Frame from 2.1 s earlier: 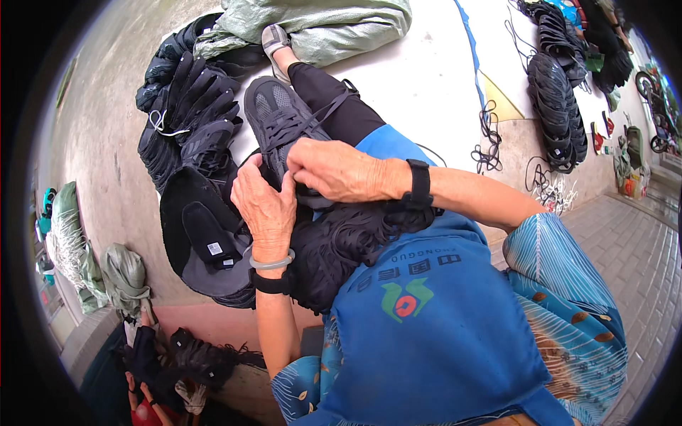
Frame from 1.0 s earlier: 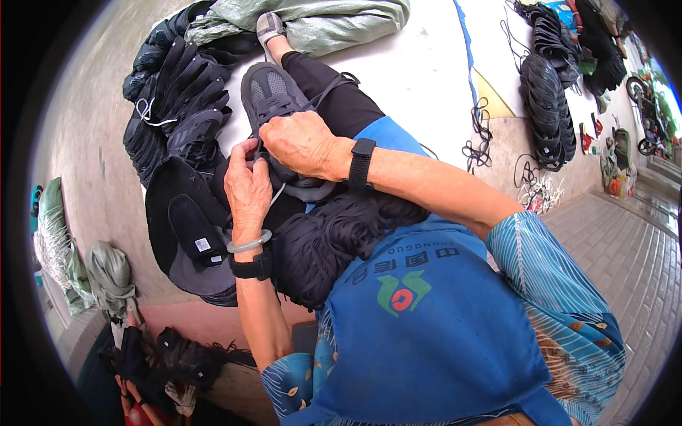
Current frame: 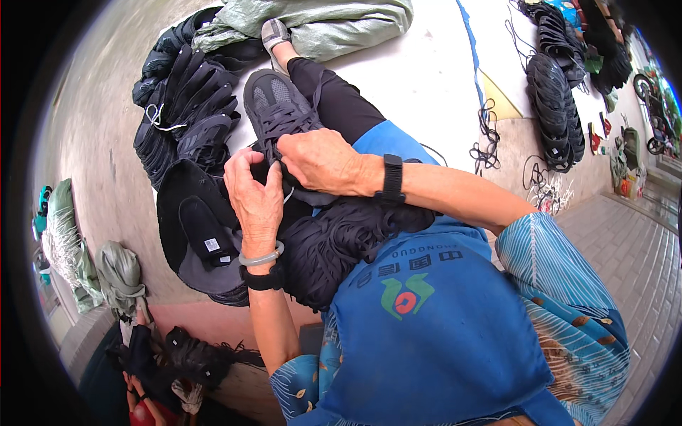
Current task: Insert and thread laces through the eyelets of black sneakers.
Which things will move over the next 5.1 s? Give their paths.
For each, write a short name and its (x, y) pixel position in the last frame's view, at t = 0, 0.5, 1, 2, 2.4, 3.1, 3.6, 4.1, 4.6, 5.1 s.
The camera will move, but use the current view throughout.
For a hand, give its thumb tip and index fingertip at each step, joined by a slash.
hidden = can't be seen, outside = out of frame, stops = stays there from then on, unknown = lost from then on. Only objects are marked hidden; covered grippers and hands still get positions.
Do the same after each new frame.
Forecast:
black shoelace: (281, 128) (314, 163) (288, 136) (335, 159) (323, 173) (305, 170) (296, 148) (284, 140) (281, 131) (286, 134)
left hand: (273, 165)/(257, 158) (295, 144)/(323, 151) (291, 159)/(306, 169) (399, 239)/(398, 236) (273, 153)/(269, 156) (288, 172)/(316, 187) (309, 177)/(321, 184) (306, 174)/(310, 189) (304, 171)/(307, 192) (300, 168)/(301, 194)
right hand: (290, 162)/(293, 152) (378, 320)/(382, 312) (321, 168)/(331, 148) (390, 176)/(384, 187) (362, 232)/(367, 240) (335, 262)/(345, 254) (330, 173)/(329, 162) (321, 157)/(303, 131) (316, 157)/(300, 139) (323, 143)/(318, 127)

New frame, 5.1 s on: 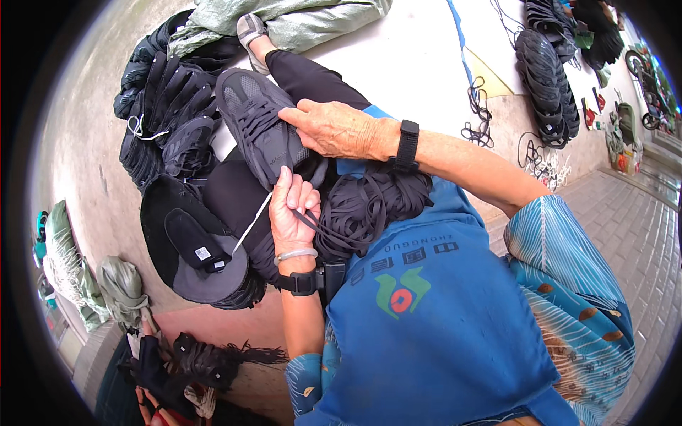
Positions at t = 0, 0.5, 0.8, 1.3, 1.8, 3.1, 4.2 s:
black sneaker: (266, 128) (272, 130) (276, 131) (276, 131) (269, 127) (270, 142) (270, 142)
black shoelace: (263, 133) (269, 138) (270, 144) (274, 162) (295, 155) (257, 146) (263, 133)
left hand: (281, 167)/(285, 193) (285, 180)/(306, 178) (271, 187)/(300, 180) (271, 211)/(274, 198) (395, 209)/(400, 232) (158, 421)/(144, 420) (167, 420)/(154, 402)
right hand: (303, 139)/(295, 122) (522, 378)/(421, 409) (534, 360)/(456, 391) (552, 354)/(491, 388) (320, 188)/(320, 195) outside outside

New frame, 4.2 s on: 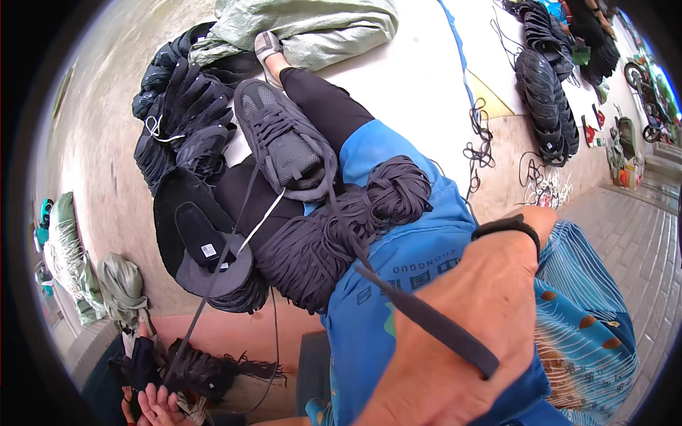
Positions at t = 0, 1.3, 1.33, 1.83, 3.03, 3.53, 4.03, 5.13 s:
left hand: (150, 406)/(139, 386) (254, 175)/(258, 175) (253, 175)/(259, 175) (271, 166)/(270, 161) (272, 157)/(269, 158) (276, 158)/(272, 152) (277, 157)/(271, 150) (285, 176)/(301, 164)
right hand: outside (300, 167)/(318, 192) (299, 169)/(317, 193) (295, 171)/(315, 196) (297, 173)/(316, 199) (297, 167)/(315, 195) (298, 169)/(316, 195) (303, 156)/(305, 145)

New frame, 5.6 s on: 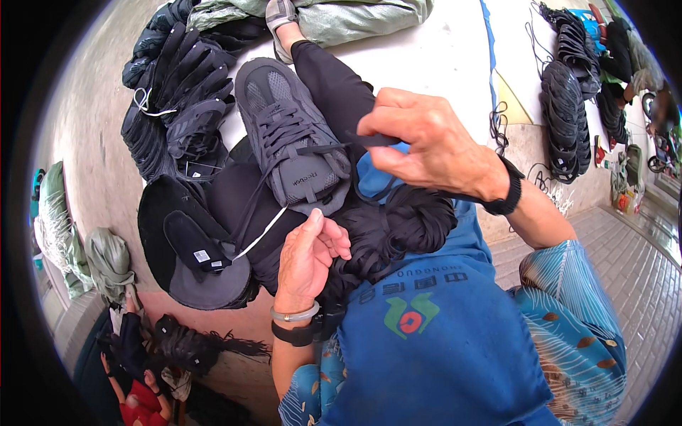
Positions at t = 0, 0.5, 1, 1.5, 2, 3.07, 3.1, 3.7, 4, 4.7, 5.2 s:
black shoelace: (300, 149) (345, 159) (353, 165) (345, 157) (322, 133) (286, 130) stops
left hand: (307, 210)/(338, 217) (479, 207)/(485, 219) (496, 248)/(488, 256) (354, 227)/(360, 227) (289, 185)/(304, 171) (287, 181)/(306, 156) (287, 181)/(306, 156) (289, 182)/(308, 157) stops
right hand: (376, 155)/(372, 140) (407, 129)/(402, 146) (443, 188)/(434, 188) (442, 144)/(436, 142) unknown

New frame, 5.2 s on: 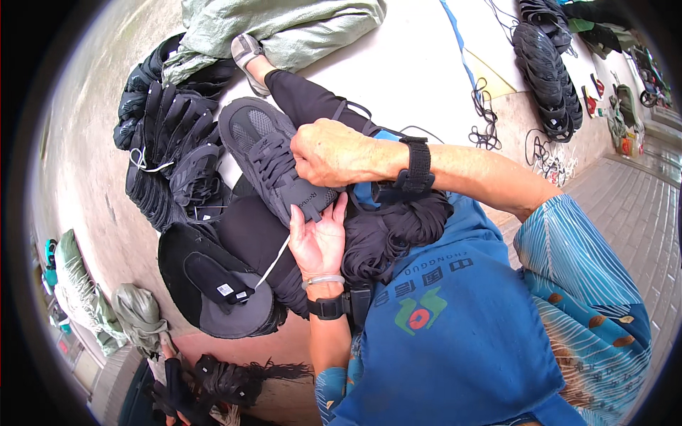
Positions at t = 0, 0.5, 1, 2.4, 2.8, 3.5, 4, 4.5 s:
left hand: (287, 207)/(304, 180) (289, 207)/(303, 179) (290, 206)/(305, 179) (288, 207)/(307, 179) (291, 206)/(305, 179) (285, 201)/(300, 179) (283, 223)/(301, 221) (186, 250)/(204, 252)
right hand: (307, 163)/(313, 163) (308, 167)/(315, 166) (307, 167)/(314, 166) (297, 182)/(293, 175) (293, 196)/(294, 189) (281, 198)/(281, 188) (235, 230)/(238, 209) (280, 194)/(278, 172)

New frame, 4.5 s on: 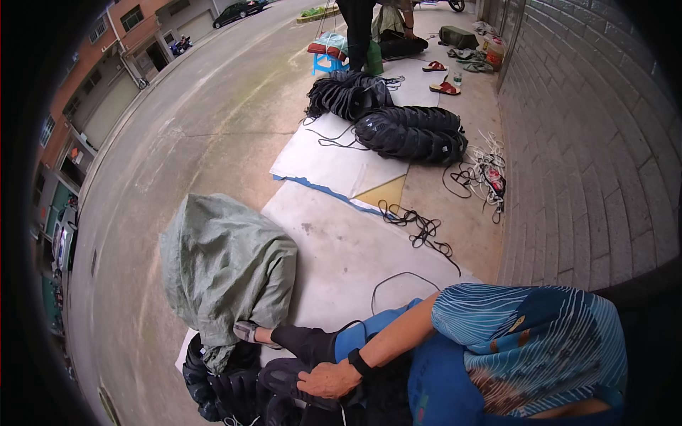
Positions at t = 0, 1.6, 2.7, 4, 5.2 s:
right hand: (317, 397)/(307, 388) (284, 306)/(286, 307) (319, 379)/(318, 375) (308, 386)/(309, 387) (314, 381)/(309, 381)

